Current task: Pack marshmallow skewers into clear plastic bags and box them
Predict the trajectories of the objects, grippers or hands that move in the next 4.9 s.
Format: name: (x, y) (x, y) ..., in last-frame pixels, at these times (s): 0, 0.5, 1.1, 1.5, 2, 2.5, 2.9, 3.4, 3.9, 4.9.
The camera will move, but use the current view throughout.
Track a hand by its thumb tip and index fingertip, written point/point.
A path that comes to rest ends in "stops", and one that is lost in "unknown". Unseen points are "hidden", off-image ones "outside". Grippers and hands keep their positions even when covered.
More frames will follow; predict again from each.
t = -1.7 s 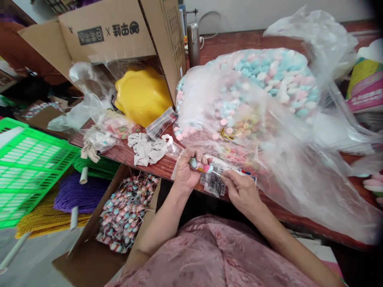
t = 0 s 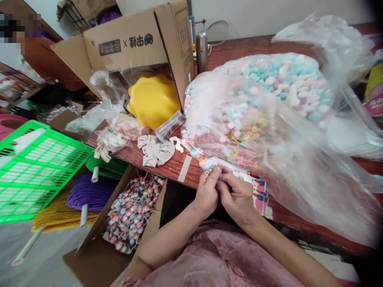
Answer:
pastel marshmallow skewer: (197, 154) (220, 195) (221, 185) (220, 191) (221, 183) (222, 189) (216, 182) (213, 162) (210, 155) (224, 152)
clear printed candy bag: (195, 152) (220, 194) (220, 185) (220, 191) (221, 183) (222, 189) (216, 182) (214, 161) (210, 154) (224, 151)
gold twist tie: hidden hidden hidden hidden hidden hidden hidden hidden (241, 138) (212, 170)
left hand: (221, 168)/(226, 178) (235, 199)/(225, 215) (222, 194)/(220, 196) (222, 197)/(216, 203) (214, 189)/(218, 195) (215, 194)/(218, 199) (208, 188)/(211, 193) (203, 176)/(203, 187) (203, 171)/(204, 180) (214, 172)/(213, 183)
right hand: (219, 179)/(214, 184) (228, 184)/(216, 184) (226, 190)/(205, 171) (226, 191)/(216, 186) (224, 187)/(209, 175) (225, 187)/(222, 187) (218, 183)/(214, 183) (239, 139)/(240, 143) (244, 141)/(241, 144) (220, 174)/(207, 171)

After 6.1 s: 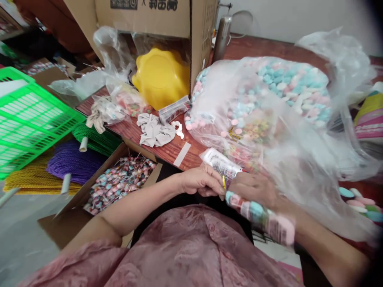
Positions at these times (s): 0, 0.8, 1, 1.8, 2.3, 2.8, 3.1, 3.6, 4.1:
pastel marshmallow skewer: (257, 214) (221, 233) (222, 228) (219, 161) (211, 158) (202, 148) (201, 175) (161, 190) hidden
clear printed candy bag: (261, 218) (221, 234) (222, 229) (219, 162) (211, 160) (202, 147) (200, 182) (161, 190) hidden
gold twist tie: (224, 183) hidden hidden hidden (216, 146) (207, 155) (203, 160) (167, 195) hidden
left hand: (225, 195)/(223, 196) (203, 220)/(202, 210) (202, 215)/(201, 203) (219, 161)/(224, 159) (214, 163)/(221, 153) (208, 146)/(214, 138) (206, 172)/(207, 148) (160, 195)/(169, 188) (145, 170)/(146, 169)
right hand: (230, 196)/(235, 201) (219, 215)/(210, 211) (215, 205)/(210, 206) (218, 150)/(217, 158) (224, 152)/(219, 157) (209, 168)/(208, 175) (211, 166)/(203, 168) (196, 194)/(192, 191) (211, 206)/(204, 202)

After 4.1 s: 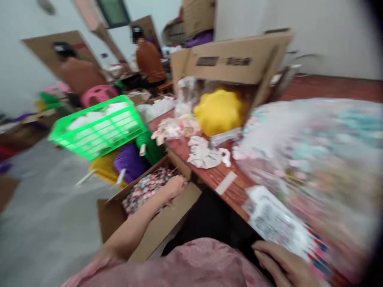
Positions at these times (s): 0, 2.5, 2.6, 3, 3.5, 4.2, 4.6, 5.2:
pastel marshmallow skewer: hidden hidden (373, 238) outside (318, 213) (347, 223) (378, 249) outside
left hand: (182, 185)/(182, 184) (277, 241)/(277, 242) (282, 241)/(279, 242) (270, 227)/(271, 231) (269, 222)/(270, 229) (279, 230)/(272, 234) (277, 237)/(276, 242) (272, 222)/(267, 226)

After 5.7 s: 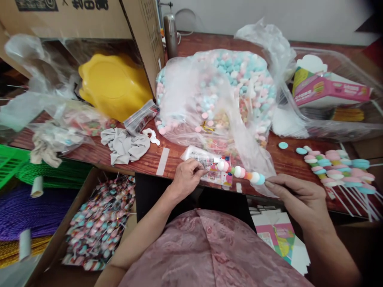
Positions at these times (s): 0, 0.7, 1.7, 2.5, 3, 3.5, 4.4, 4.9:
pastel marshmallow skewer: (241, 172) (228, 172) (219, 167) (203, 168) (197, 174) (202, 165) (205, 182) (191, 201)
clear printed candy bag: (208, 163) (213, 169) (215, 171) (200, 176) (196, 177) (202, 168) (205, 186) (190, 203)
left hand: (206, 171)/(203, 174) (209, 174)/(211, 177) (228, 186)/(219, 174) (224, 161)/(221, 165) (210, 158)/(207, 166) (202, 147)/(205, 151) (209, 161)/(211, 172) (211, 183)/(208, 193)
right hand: (270, 184)/(268, 184) (262, 179)/(252, 178) (236, 166)/(237, 171) (220, 151)/(217, 158) (217, 155)/(206, 158) (212, 158)/(213, 152) (218, 154)/(213, 150) (215, 180)/(207, 183)

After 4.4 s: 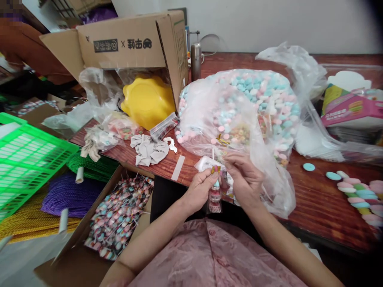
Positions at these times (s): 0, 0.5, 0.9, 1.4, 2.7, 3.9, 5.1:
pastel marshmallow skewer: (215, 192) (201, 208) (215, 182) (200, 197) (204, 188) (210, 173) (211, 181)
clear printed candy bag: (215, 196) (199, 210) (215, 182) (199, 198) (203, 190) (211, 173) (212, 181)
gold twist tie: hidden hidden hidden hidden (220, 137) (208, 162) (215, 166)
left hand: (221, 173)/(222, 184) (222, 194)/(217, 204) (214, 176)/(213, 185) (219, 188)/(216, 197) (211, 167)/(215, 174) (213, 165)/(214, 177) (219, 173)/(212, 184)
right hand: (230, 168)/(225, 163) (226, 192)/(217, 193) (220, 172)/(217, 175) (221, 181)/(220, 188) (220, 140)/(221, 143) (222, 171)/(220, 160) (218, 174)/(221, 178)

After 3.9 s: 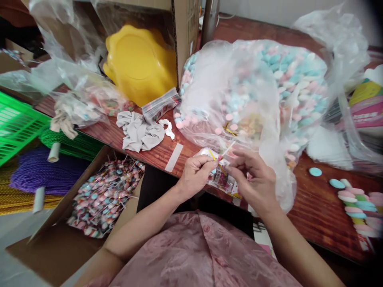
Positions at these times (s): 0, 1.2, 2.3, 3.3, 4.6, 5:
pastel marshmallow skewer: (214, 169) (217, 181) (217, 176) (206, 195) (222, 173) (237, 173)
clear printed candy bag: (214, 170) (217, 182) (217, 176) (204, 196) (222, 175) (235, 177)
gold twist tie: (213, 156) (223, 164) (223, 163) (221, 180) hidden hidden
left hand: (219, 161)/(217, 174) (229, 175)/(219, 186) (227, 172)/(227, 180) (227, 192)/(219, 197) (214, 183)/(215, 185) (235, 176)/(236, 183)
right hand: (228, 168)/(228, 155) (225, 173)/(228, 178) (229, 175)/(226, 170) (222, 192)/(227, 195) (233, 180)/(226, 184) (262, 181)/(250, 186)

